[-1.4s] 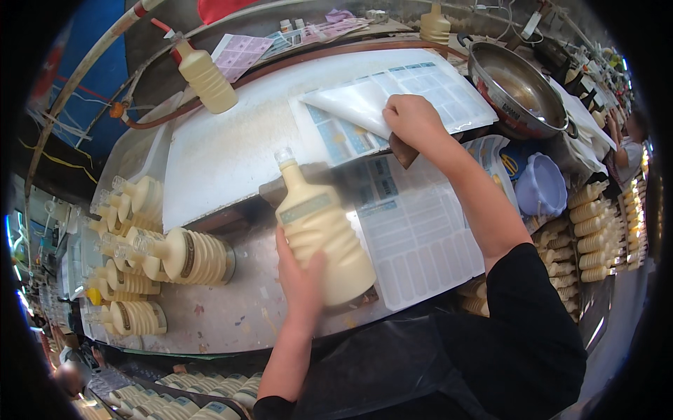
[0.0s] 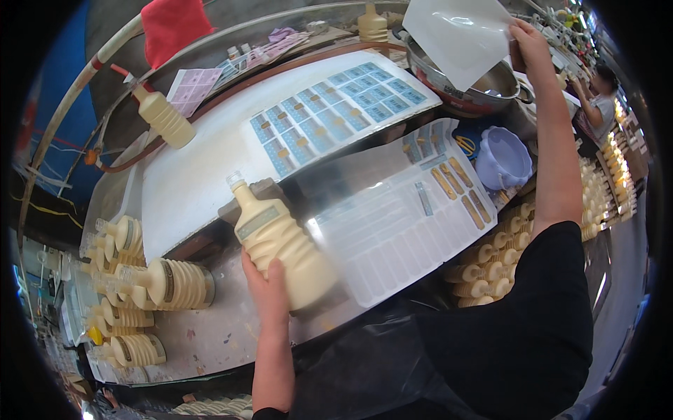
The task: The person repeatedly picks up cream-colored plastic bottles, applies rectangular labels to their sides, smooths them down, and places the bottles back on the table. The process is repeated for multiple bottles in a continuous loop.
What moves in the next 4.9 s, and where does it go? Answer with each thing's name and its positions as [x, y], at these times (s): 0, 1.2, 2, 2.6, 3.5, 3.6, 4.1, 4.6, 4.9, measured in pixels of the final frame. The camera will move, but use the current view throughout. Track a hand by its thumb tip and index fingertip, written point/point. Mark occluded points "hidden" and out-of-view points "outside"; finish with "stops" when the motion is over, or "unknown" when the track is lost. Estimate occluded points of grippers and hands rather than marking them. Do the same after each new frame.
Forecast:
translucent plastic film sheet: [459, 34] [365, 237] [359, 250] stops
brown flat scraper: [516, 55] hidden [435, 303] [407, 302] [358, 298] [358, 298] [356, 296] [361, 301] [361, 301]
blue barcode label: hidden [380, 204] [408, 276] [301, 281] stops
left hand: [275, 261]/[248, 241] [276, 260]/[253, 243] [308, 289]/[260, 266] [289, 280]/[259, 262] [292, 288]/[259, 269] stops
right hand: [509, 24]/[502, 16] [404, 228]/[391, 212] [416, 279]/[412, 273] [320, 297]/[313, 290] [314, 276]/[322, 244] [314, 276]/[321, 245] [310, 266]/[321, 243] [315, 281]/[324, 245] unknown

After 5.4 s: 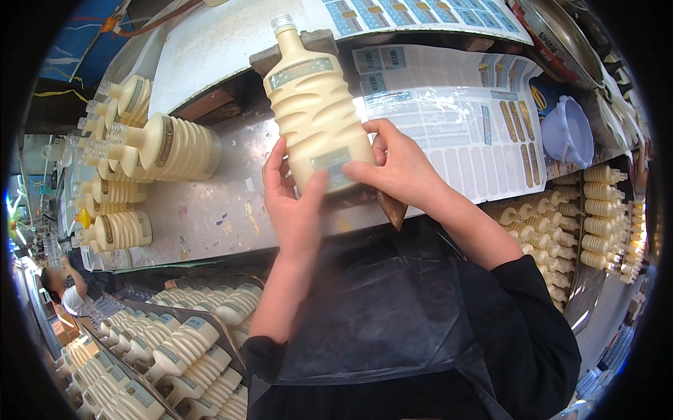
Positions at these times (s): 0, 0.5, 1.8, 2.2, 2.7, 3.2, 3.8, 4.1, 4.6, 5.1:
brown flat scraper: [392, 209] [366, 133] [312, 187] [301, 210] [368, 143] [327, 191] [354, 152] [331, 177] [359, 182] [498, 188]
blue barcode label: [332, 168] [335, 168] [334, 157] [340, 162] [343, 163] [338, 161] [338, 170] [341, 157] hidden hidden
left hand: [322, 170]/[282, 139] [337, 175]/[282, 139] [297, 157]/[287, 140] [280, 161]/[289, 142] [332, 172]/[288, 147] [311, 173]/[289, 151] [333, 191]/[295, 147] [324, 183]/[281, 151] [307, 178]/[272, 146] [318, 179]/[305, 148]
right hand: [346, 170]/[367, 130] [366, 138]/[360, 116] [348, 197]/[328, 193] [328, 217]/[320, 211] [377, 144]/[382, 117] [359, 198]/[345, 196] [366, 155]/[364, 132] [356, 198]/[349, 192] [381, 177]/[372, 165] [509, 152]/[508, 139]

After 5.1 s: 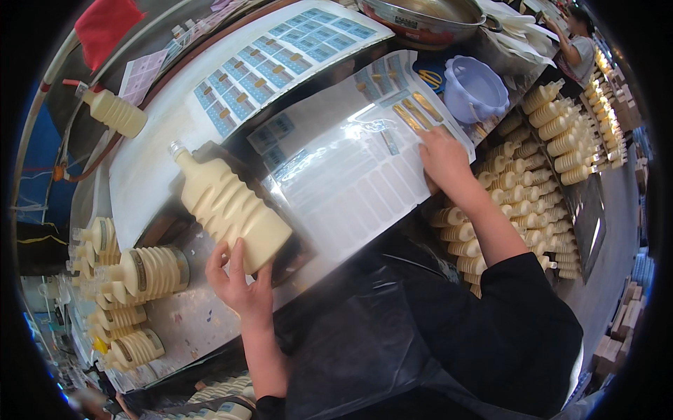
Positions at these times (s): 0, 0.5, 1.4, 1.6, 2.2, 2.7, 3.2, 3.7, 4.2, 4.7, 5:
brown flat scraper: [431, 184] [437, 197] [434, 226] [391, 246] [302, 218] [281, 206] [270, 192] [275, 188] [275, 204] [274, 193] [274, 198]
gold strip label: [408, 120] [411, 124] [413, 183] [334, 213] [227, 217] [203, 196] [201, 186] [210, 189] stops
left hand: [263, 259]/[237, 241] [261, 258]/[237, 239] [305, 253]/[285, 234] [337, 227]/[322, 216] [211, 217]/[207, 204] [198, 202]/[182, 191] [195, 202]/[180, 198] [183, 206]/[181, 199] [202, 192]/[194, 191] [199, 195]/[192, 193] [207, 191]/[196, 190]
right hand: [425, 146]/[419, 134] [434, 160]/[422, 145] [411, 197]/[409, 193] [353, 212]/[340, 209] [244, 198]/[253, 201] [232, 199]/[229, 191] [222, 172]/[223, 164] [225, 163]/[229, 160] [222, 179]/[230, 167] [221, 168]/[225, 165] [223, 172]/[229, 167]

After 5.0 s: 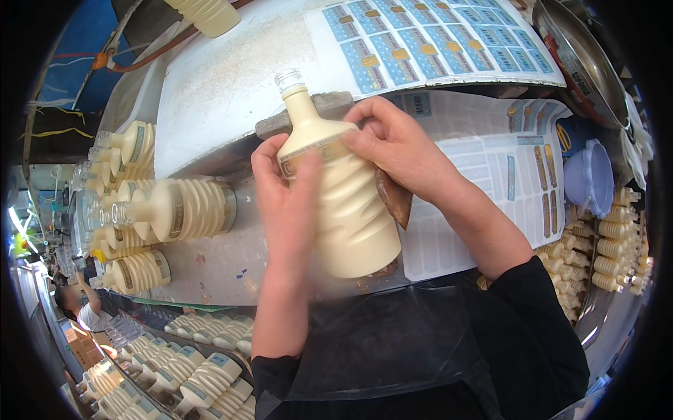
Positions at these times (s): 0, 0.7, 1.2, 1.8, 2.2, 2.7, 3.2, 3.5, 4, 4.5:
brown flat scraper: [394, 196] [401, 191] [393, 200] [386, 208] [392, 210] [391, 209] [393, 128] [368, 128] [391, 191] [391, 191]
left hand: [313, 151]/[289, 137] [310, 152]/[287, 138] [309, 151]/[288, 138] [310, 152]/[291, 138] [311, 152]/[291, 137] [309, 150]/[296, 137] [290, 149]/[295, 136] [275, 153]/[295, 136] [279, 148]/[297, 134] [293, 148]/[298, 136]
right hand: [343, 135]/[347, 128] [352, 129]/[347, 127] [345, 135]/[346, 129] [337, 145]/[351, 130] [337, 148]/[350, 125] [339, 147]/[355, 128] [385, 90]/[372, 88] [377, 126]/[377, 104] [351, 129]/[355, 123] [342, 137]/[350, 129]

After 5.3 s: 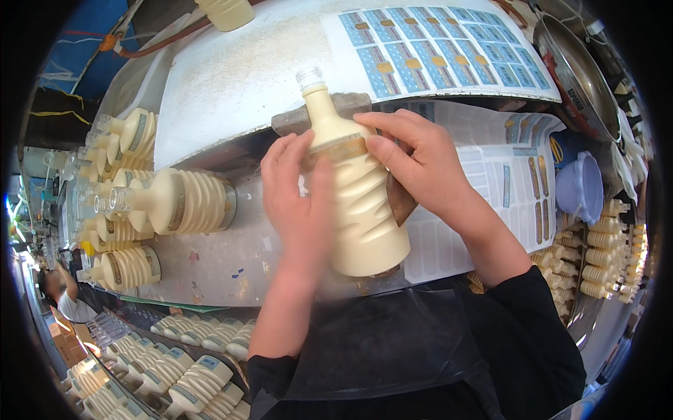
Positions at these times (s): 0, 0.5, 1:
brown flat scraper: [401, 198] [399, 192] [389, 186]
left hand: [323, 161]/[304, 138] [299, 153]/[302, 135] [322, 143]/[308, 139]
right hand: [372, 144]/[363, 126] [360, 143]/[358, 122] [346, 132]/[351, 120]

